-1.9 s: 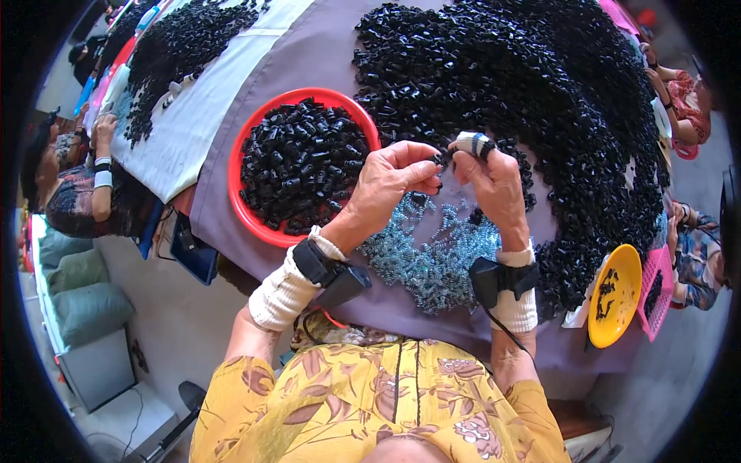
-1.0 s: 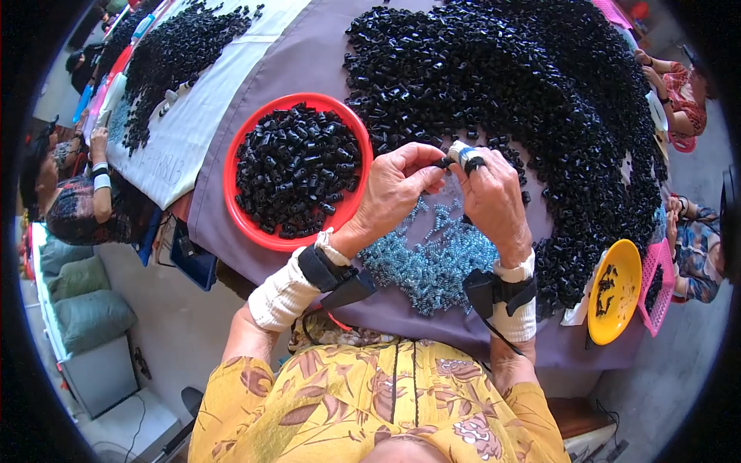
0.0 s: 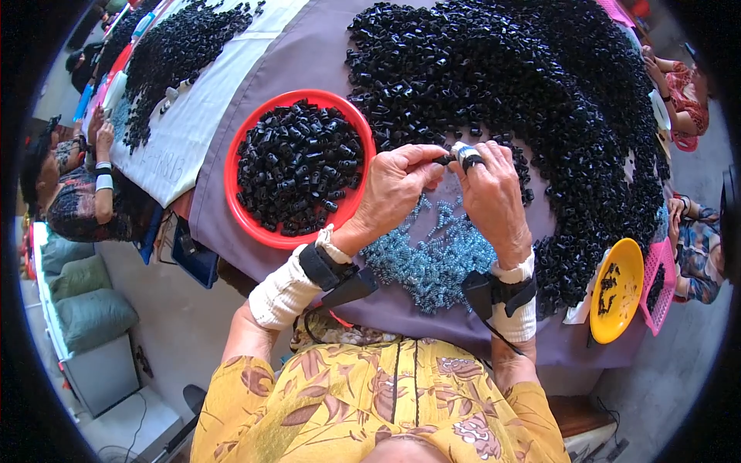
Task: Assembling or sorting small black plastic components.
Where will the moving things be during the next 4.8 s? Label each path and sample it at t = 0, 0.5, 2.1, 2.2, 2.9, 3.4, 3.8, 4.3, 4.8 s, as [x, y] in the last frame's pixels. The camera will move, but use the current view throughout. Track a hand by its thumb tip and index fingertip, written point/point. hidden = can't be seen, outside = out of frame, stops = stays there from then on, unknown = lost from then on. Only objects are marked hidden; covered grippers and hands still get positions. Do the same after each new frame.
small black plastic component: [442, 161] [439, 163] [450, 170] [450, 170] [445, 193] hidden hidden hidden hidden
left hand: [435, 166]/[442, 154] [431, 172]/[441, 159] [437, 164]/[450, 176] [437, 164]/[450, 176] [436, 188]/[443, 198] [293, 136]/[321, 146] [407, 156]/[415, 158] [409, 140]/[419, 138] [399, 156]/[406, 150]
right hand: [457, 166]/[463, 152] [457, 171]/[457, 167] [441, 179]/[457, 173] [441, 180]/[457, 174] [429, 201]/[447, 193] [464, 161]/[476, 160] [451, 172]/[466, 170] [454, 174]/[462, 171] [453, 173]/[459, 173]

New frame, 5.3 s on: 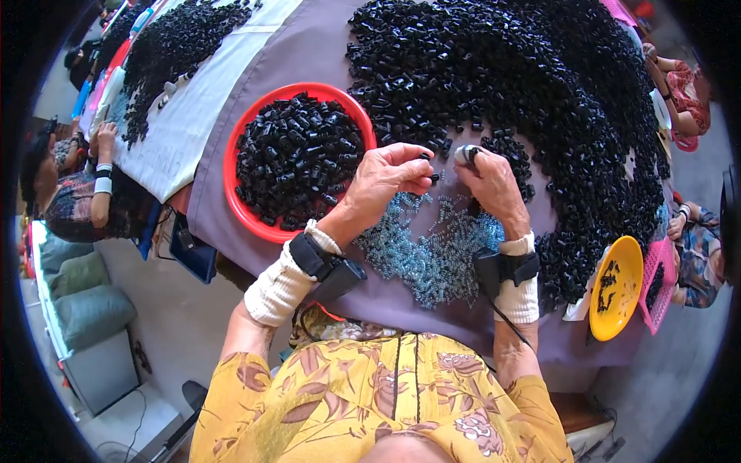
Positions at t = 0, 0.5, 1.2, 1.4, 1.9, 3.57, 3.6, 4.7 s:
small black plastic component: [425, 156] [425, 160] [439, 177] [446, 188] [421, 162] [457, 162] stops
left hand: [423, 161]/[428, 156] [426, 167]/[428, 158] [438, 184]/[444, 172] [444, 195]/[451, 181] [419, 170]/[424, 160] [455, 171]/[457, 158] [456, 171]/[458, 158] [449, 176]/[456, 160]
right hand: [461, 169]/[468, 168] [455, 172]/[462, 169] [451, 178]/[462, 174] [454, 190]/[459, 180] [454, 155]/[453, 151] [473, 168]/[480, 159] [471, 168]/[478, 159] [466, 171]/[471, 156]

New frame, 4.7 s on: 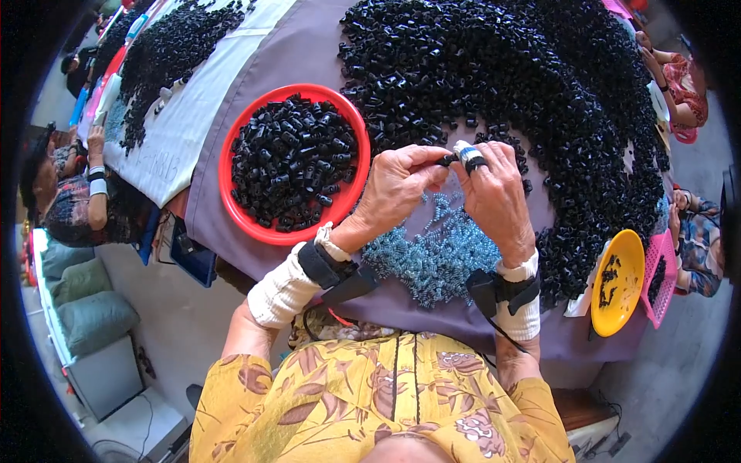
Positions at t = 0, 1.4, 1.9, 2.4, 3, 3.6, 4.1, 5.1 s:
left hand: [442, 172]/[449, 157] [447, 172]/[455, 158] [444, 178]/[454, 165] [437, 174]/[449, 162] [447, 162]/[454, 177] [443, 161]/[455, 176] [412, 139]/[426, 149] [428, 169]/[432, 164]
right hand: [459, 167]/[463, 151] [460, 175]/[470, 175] [463, 175]/[468, 168] [460, 176]/[463, 170] [444, 177]/[465, 171] [447, 178]/[469, 178] [450, 172]/[468, 162] [438, 180]/[455, 177]

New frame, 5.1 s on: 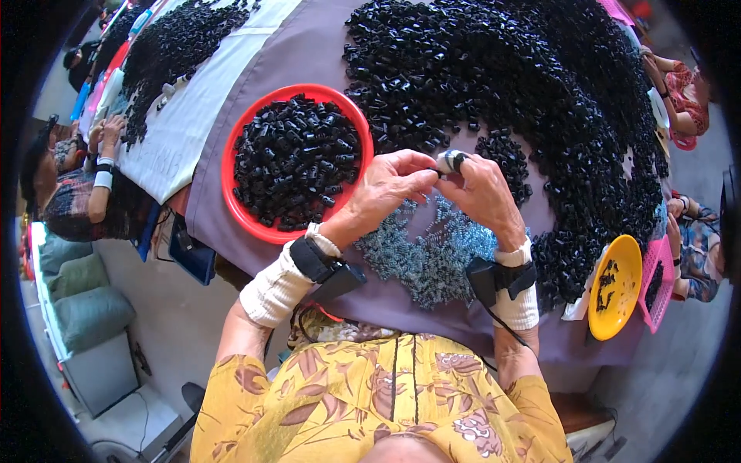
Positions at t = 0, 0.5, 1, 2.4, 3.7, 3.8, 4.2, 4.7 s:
small black plastic component: hidden [411, 143] [416, 162] [436, 200] [391, 154] [397, 154] [434, 164] [435, 157]
small translucent blue insert: hidden hidden [436, 163] [440, 194] hidden hidden hidden hidden
left hand: [431, 172]/[435, 166] [404, 143]/[408, 138] [419, 173]/[421, 162] [434, 210]/[438, 200] [391, 162]/[395, 152] [399, 160]/[403, 154] [437, 170]/[442, 166] [443, 165]/[446, 157]
right hand: [440, 182]/[457, 180] [444, 177]/[456, 175] [438, 166]/[447, 163] [440, 205]/[441, 191] [427, 154]/[436, 150] [427, 162]/[433, 156] [443, 181]/[448, 164] [454, 174]/[457, 165]

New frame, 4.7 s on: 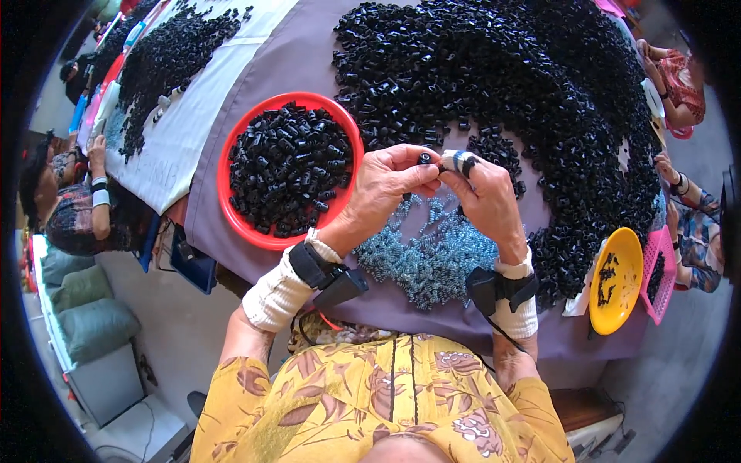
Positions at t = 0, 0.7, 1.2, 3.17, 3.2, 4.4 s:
small black plastic component: [425, 159] [437, 167] [439, 166] [449, 166] stops
left hand: [433, 166]/[436, 158] [437, 176]/[443, 165] [435, 176]/[441, 161] [434, 161]/[448, 173] [434, 162]/[448, 173] [428, 151]/[445, 172]
right hand: [445, 174]/[447, 165] [448, 174]/[451, 162] [451, 175]/[455, 161] [439, 175]/[457, 169] [438, 175]/[456, 170] [442, 176]/[457, 178]

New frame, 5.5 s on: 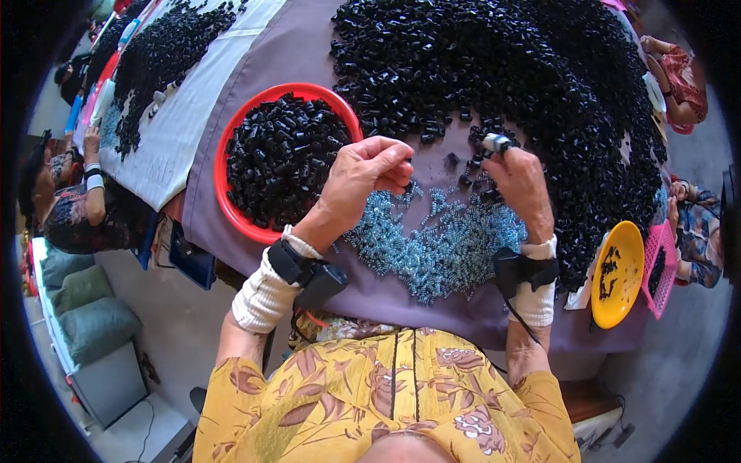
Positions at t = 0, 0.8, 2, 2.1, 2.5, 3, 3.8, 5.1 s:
small black plastic component: hidden hidden hidden hidden [440, 152] [434, 147] [441, 170] [431, 147]
left hand: [396, 146]/[408, 152] [457, 207]/[457, 201] [429, 165]/[432, 166] [427, 166]/[431, 166] [438, 159]/[441, 150] [434, 152]/[435, 144] [440, 180]/[445, 167] [428, 155]/[432, 144]
right hand: [484, 164]/[495, 163] [474, 185]/[484, 184] [457, 160]/[466, 159] [456, 159]/[465, 159] [447, 163]/[455, 161] [466, 183]/[476, 181] [447, 175]/[450, 163] [493, 178]/[497, 176]

